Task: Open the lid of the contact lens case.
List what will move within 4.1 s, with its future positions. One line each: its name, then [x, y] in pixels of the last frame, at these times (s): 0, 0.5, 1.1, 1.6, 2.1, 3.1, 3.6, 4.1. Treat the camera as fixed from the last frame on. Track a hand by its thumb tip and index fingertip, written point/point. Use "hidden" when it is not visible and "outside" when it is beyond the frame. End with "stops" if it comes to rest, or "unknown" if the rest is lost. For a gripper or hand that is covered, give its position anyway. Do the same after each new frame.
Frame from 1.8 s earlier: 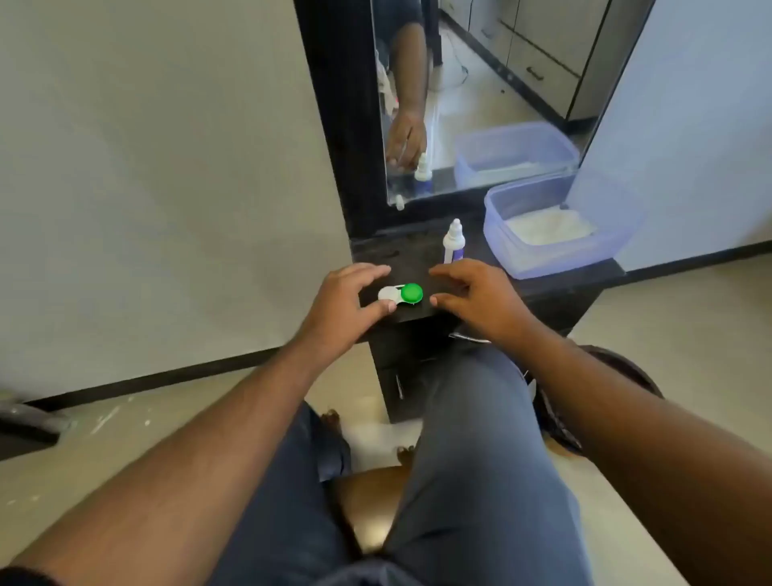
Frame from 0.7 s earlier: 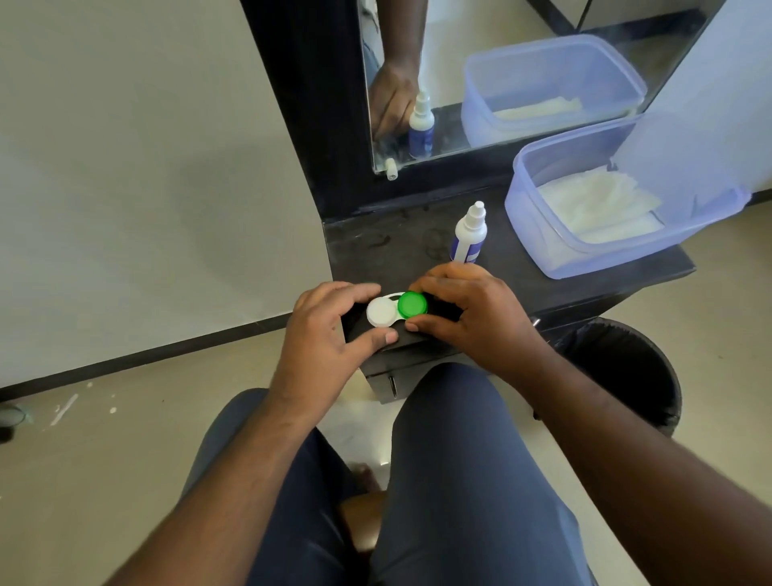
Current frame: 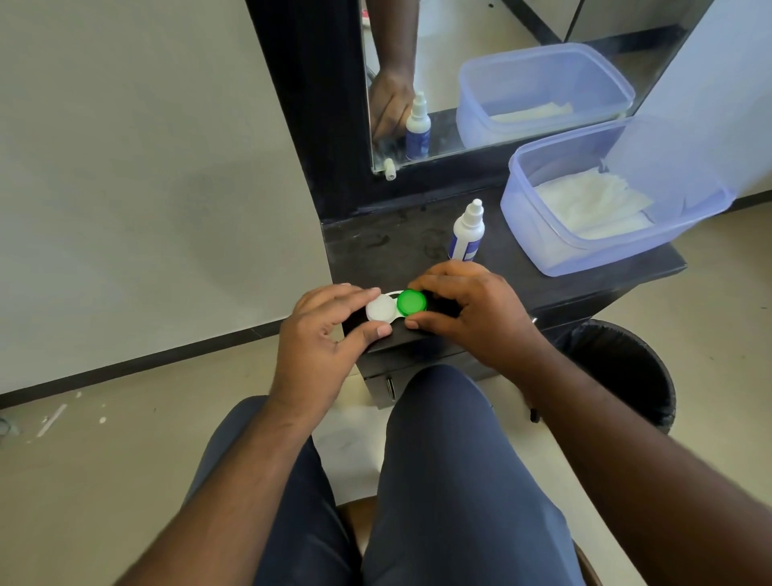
white lens case cap: [381, 309] [377, 271] [382, 280] stops
left hand: [386, 323]/[376, 279] [379, 272]/[381, 261] [381, 303]/[370, 277] [403, 323]/[391, 291] [397, 322]/[388, 284] [402, 325]/[392, 287] stops
right hand: [407, 319]/[407, 288] [408, 323]/[406, 288] [404, 322]/[405, 286] [418, 323]/[413, 286] [420, 318]/[410, 287] [416, 323]/[409, 293] [416, 328]/[401, 273] [425, 325]/[407, 275]

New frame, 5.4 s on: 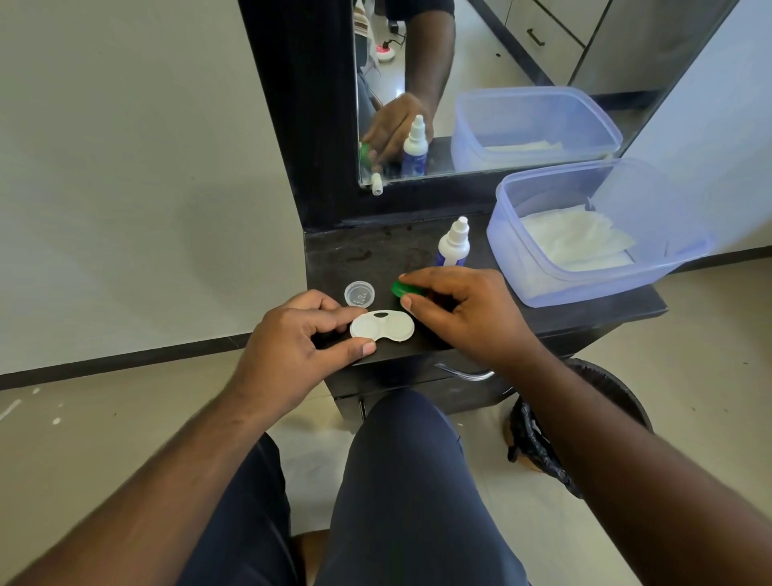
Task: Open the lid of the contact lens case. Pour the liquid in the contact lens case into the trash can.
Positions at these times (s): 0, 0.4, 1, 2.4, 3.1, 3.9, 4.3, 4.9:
white contact lens case base: [382, 325] [381, 323] [465, 341] [638, 402] [656, 396] [685, 385] [516, 350] [393, 325]
left hand: [370, 343]/[367, 302] [379, 346]/[367, 304] [454, 360]/[450, 315] [631, 340]/[657, 316] [600, 341]/[649, 320] [639, 345]/[644, 344] [426, 355]/[439, 348] [365, 344]/[369, 319]
right hand: [405, 296]/[399, 274] [422, 282]/[421, 265] [470, 367]/[473, 315] [633, 409]/[634, 387] [666, 426]/[662, 412] [677, 401]/[691, 369] [520, 366]/[525, 320] [400, 337]/[405, 294]

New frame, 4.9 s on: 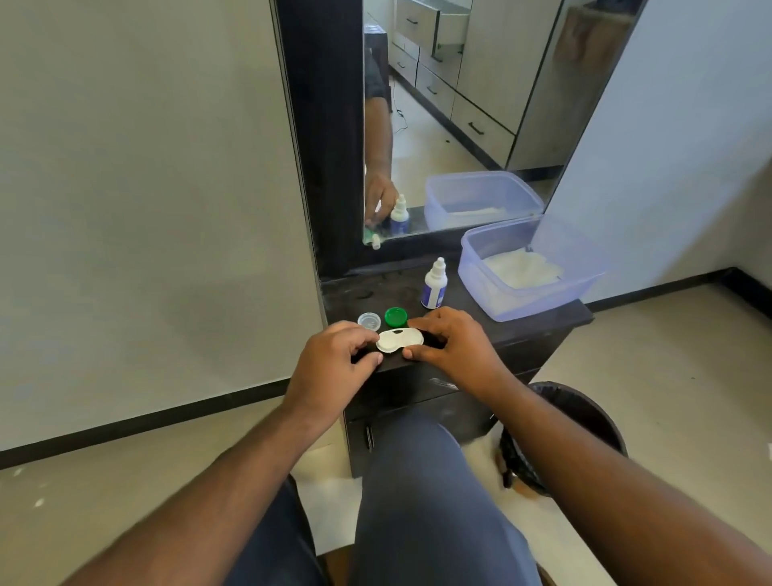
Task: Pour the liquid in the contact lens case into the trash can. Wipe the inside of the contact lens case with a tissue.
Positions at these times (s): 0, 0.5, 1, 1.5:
white tissue: [522, 267] [522, 267] [522, 267] [496, 274]
left hand: [379, 356]/[380, 337] [452, 329]/[446, 300] [512, 291]/[504, 274] [501, 289]/[494, 273]
right hand: [404, 351]/[404, 320] [482, 303]/[481, 282] [526, 278]/[519, 274] [510, 278]/[504, 275]

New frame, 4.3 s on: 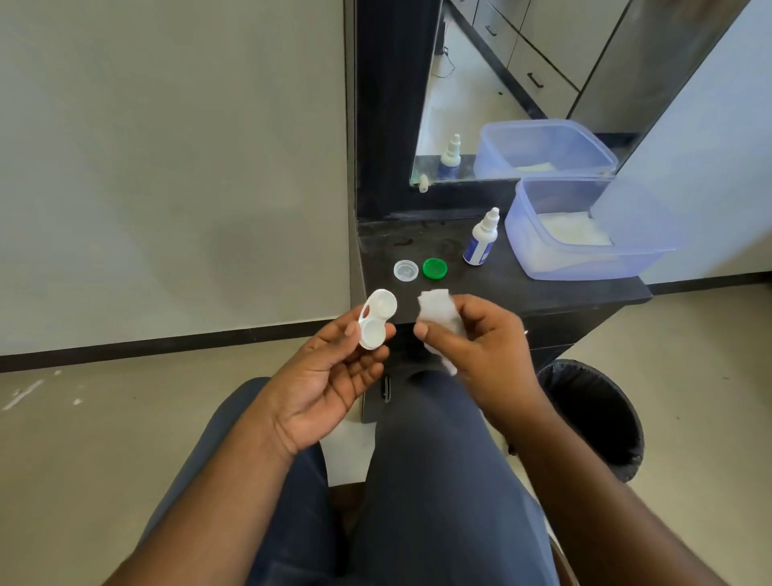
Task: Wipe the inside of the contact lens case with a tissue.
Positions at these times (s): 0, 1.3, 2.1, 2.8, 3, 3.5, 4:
white contact lens case base: [376, 319] [391, 343] [382, 347] [394, 324] [389, 321] [381, 310] [383, 329]
white tissue: [439, 321] [433, 392] hidden hidden [423, 339] [388, 361] [387, 342]
left hand: [367, 329]/[381, 308] [383, 357]/[401, 318] [377, 355]/[389, 322] [390, 339]/[396, 300] [382, 335]/[391, 298] [372, 320]/[378, 285] [374, 344]/[386, 308]
right hand: [419, 325]/[420, 307] [392, 349]/[396, 345] [388, 341]/[398, 349] [398, 324]/[408, 327] [392, 326]/[398, 328] [383, 340]/[368, 318] [404, 337]/[381, 328]

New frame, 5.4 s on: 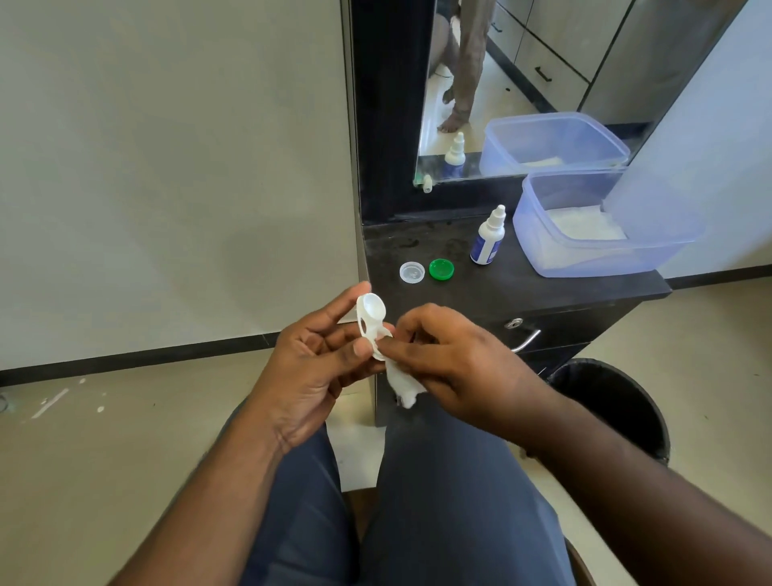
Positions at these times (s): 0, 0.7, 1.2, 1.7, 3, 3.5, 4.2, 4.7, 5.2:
white contact lens case base: [373, 324] [377, 309] [377, 327] [375, 340] [402, 351] [392, 338] [382, 333] [390, 342] [400, 352]
white tissue: [403, 379] [397, 353] [421, 305] [411, 311] hidden hidden [427, 355] [434, 338] [409, 323]
left hand: [375, 346]/[372, 285] [386, 340]/[375, 271] [374, 338]/[384, 301] [372, 333]/[393, 323] [400, 367]/[409, 317] [395, 351]/[400, 304] [386, 342]/[392, 298] [388, 342]/[406, 312] [396, 349]/[417, 324]
right hand: [400, 358]/[375, 342] [411, 339]/[385, 316] [424, 297]/[413, 277] [411, 311]/[385, 305] [419, 340]/[401, 331] [414, 331]/[393, 316] [409, 312]/[384, 308] [412, 327]/[397, 310] [403, 319]/[404, 308]

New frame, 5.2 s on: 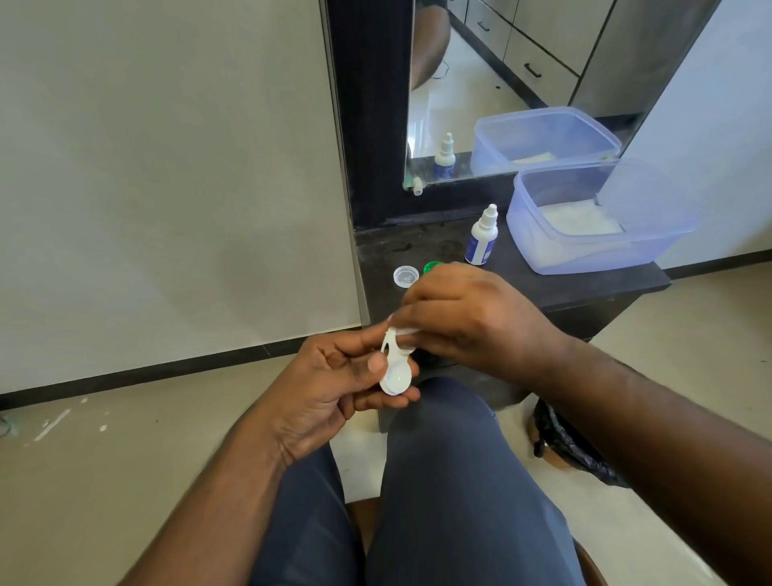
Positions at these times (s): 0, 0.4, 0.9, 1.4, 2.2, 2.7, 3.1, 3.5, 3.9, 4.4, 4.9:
white contact lens case base: [396, 360] [390, 368] [381, 345] [382, 363] [377, 365] [396, 377] [393, 370] [381, 354] [376, 354] [375, 358] [381, 381]
white tissue: [404, 330] [426, 407] [449, 337] [428, 333] [384, 348] [403, 347] [391, 340] [419, 338] [423, 379] [410, 343] [401, 354]
left hand: [391, 357]/[412, 330] [399, 379]/[395, 329] [379, 355]/[385, 319] [372, 360]/[393, 345] [381, 351]/[390, 351] [398, 374]/[401, 371] [390, 364]/[385, 370] [377, 359]/[373, 358] [373, 362]/[370, 360] [367, 354]/[371, 350] [384, 364]/[387, 362]
right hand: [398, 326]/[398, 314] [391, 353]/[409, 363] [442, 303]/[434, 298] [409, 332]/[398, 311] [397, 351]/[393, 349] [415, 349]/[417, 352] [404, 341]/[399, 337] [392, 335]/[390, 336] [392, 354]/[382, 356] [400, 331]/[393, 329] [388, 354]/[375, 346]

